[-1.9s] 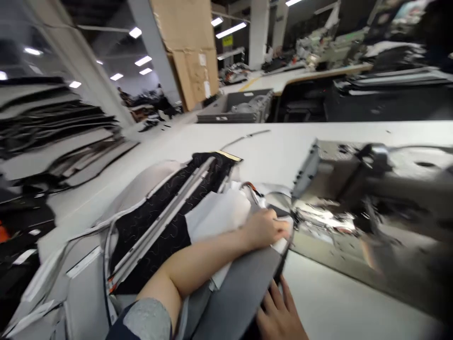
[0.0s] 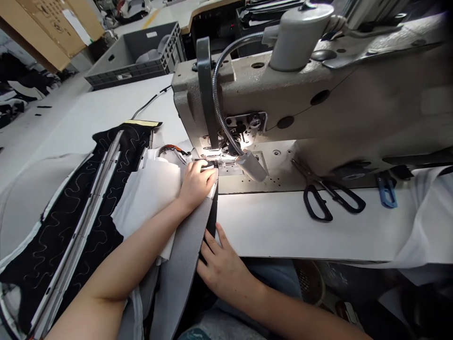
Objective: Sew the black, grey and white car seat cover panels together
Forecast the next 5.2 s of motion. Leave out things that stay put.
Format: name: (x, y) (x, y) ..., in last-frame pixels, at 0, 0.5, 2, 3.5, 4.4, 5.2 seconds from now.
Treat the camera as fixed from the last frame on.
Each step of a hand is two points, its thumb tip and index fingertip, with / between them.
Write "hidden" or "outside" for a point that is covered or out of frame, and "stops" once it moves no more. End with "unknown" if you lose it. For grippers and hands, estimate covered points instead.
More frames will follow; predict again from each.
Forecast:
grey, black and white car seat cover: (110, 227) (114, 225) (126, 207) (109, 219) (123, 204) (126, 193)
black fabric panel with grey backing: (200, 260) (200, 265) (206, 269) (178, 299) (190, 272) (179, 271)
left hand: (214, 174)/(216, 174) (199, 212)/(211, 184) (213, 198)/(214, 174) (202, 226)/(208, 198) (212, 197)/(216, 176) (220, 212)/(217, 179)
right hand: (196, 263)/(191, 252) (195, 275)/(187, 264) (211, 240)/(208, 237) (198, 270)/(185, 262) (192, 277)/(190, 274) (189, 271)/(186, 267)

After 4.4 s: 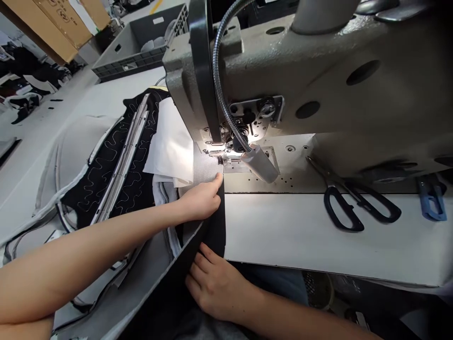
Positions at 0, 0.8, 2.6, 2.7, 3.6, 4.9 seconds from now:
grey, black and white car seat cover: (120, 200) (120, 190) (123, 194) (123, 196) (126, 184) (126, 183)
black fabric panel with grey backing: (188, 274) (177, 271) hidden (188, 262) (170, 293) (175, 277)
left hand: (214, 196)/(220, 173) (221, 213)/(220, 177) (201, 218)/(209, 190) (203, 218)/(213, 192) (203, 222)/(215, 191) (195, 215)/(209, 191)

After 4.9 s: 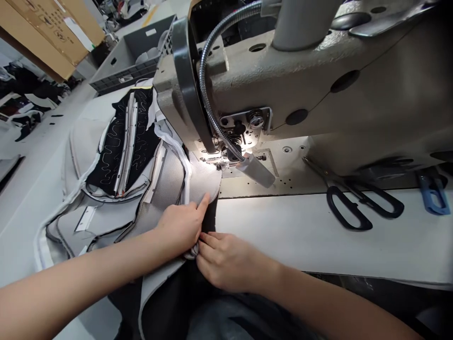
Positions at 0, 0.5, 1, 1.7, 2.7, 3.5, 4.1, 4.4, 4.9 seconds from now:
grey, black and white car seat cover: (127, 196) (128, 190) (126, 194) (126, 186) (130, 174) (134, 172) (133, 172) (132, 179) (129, 177)
black fabric panel with grey backing: (180, 288) (183, 277) (190, 279) (211, 261) (214, 242) (198, 244) (181, 243) (183, 255) (182, 254)
left hand: (196, 223)/(209, 198) (182, 225)/(202, 204) (201, 220)/(213, 196) (210, 195)/(217, 176) (210, 185)/(214, 186) (215, 181)/(214, 185) (191, 184)/(203, 178) (215, 202)/(215, 192) (218, 189)/(219, 185)
right hand: (202, 262)/(202, 259) (204, 262)/(197, 252) (207, 273)/(199, 259) (234, 225)/(222, 226) (222, 209)/(208, 203) (208, 223)/(197, 214) (205, 247)/(186, 237) (207, 243)/(201, 245) (210, 234)/(205, 237)

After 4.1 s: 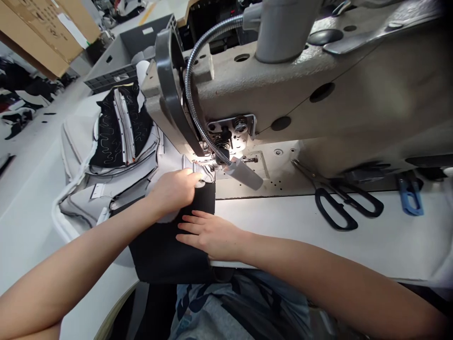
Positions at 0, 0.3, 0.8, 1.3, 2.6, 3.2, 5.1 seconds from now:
grey, black and white car seat cover: (126, 173) (125, 180) (122, 178) (119, 181) (126, 176) (126, 172) (124, 170)
black fabric panel with grey backing: (173, 244) (175, 255) (175, 254) (183, 248) (181, 250) (179, 245) (183, 242)
left hand: (185, 185)/(196, 179) (207, 203)/(209, 194) (210, 191)/(212, 186) (211, 193)/(212, 178) (213, 184)/(215, 192) (210, 187)/(208, 192) (208, 183)/(208, 181)
right hand: (197, 247)/(179, 238) (199, 244)/(193, 245) (202, 235)/(198, 238) (228, 197)/(214, 193) (209, 236)/(202, 224) (209, 221)/(207, 215) (216, 180)/(211, 177)

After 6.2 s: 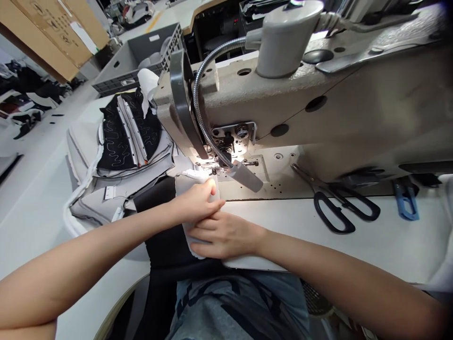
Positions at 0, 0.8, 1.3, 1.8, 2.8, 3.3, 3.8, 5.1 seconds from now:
grey, black and white car seat cover: (131, 172) (131, 171) (130, 162) (130, 154) (126, 147) (124, 144) (118, 146) (123, 149)
black fabric panel with grey backing: (171, 246) (173, 239) (177, 233) (180, 235) (189, 235) (189, 228) (122, 241) (191, 248)
left hand: (220, 200)/(211, 194) (203, 200)/(214, 183) (205, 207)/(214, 181) (204, 200)/(213, 184) (207, 184)/(206, 189) (236, 244)/(222, 236) (160, 164)/(171, 184) (198, 178)/(204, 174)
right hand: (200, 243)/(194, 245) (209, 228)/(202, 222) (220, 253)/(193, 245) (208, 246)/(194, 237) (216, 206)/(204, 197) (219, 189)/(213, 181) (219, 180)/(214, 181) (225, 207)/(210, 191)

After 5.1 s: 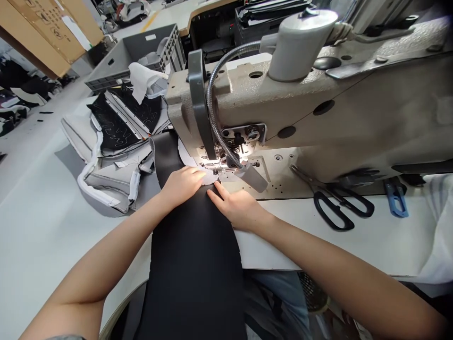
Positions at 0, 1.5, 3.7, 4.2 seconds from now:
grey, black and white car seat cover: (124, 149) (128, 147) (44, 244) (73, 223)
black fabric panel with grey backing: (195, 250) (178, 244) (182, 246) (179, 244)
left hand: (200, 179)/(206, 175) (208, 177)/(212, 179) (96, 279)/(119, 247) (192, 181)/(195, 168)
right hand: (228, 208)/(212, 192) (213, 202)/(200, 186) (167, 203)/(171, 189) (231, 221)/(208, 215)

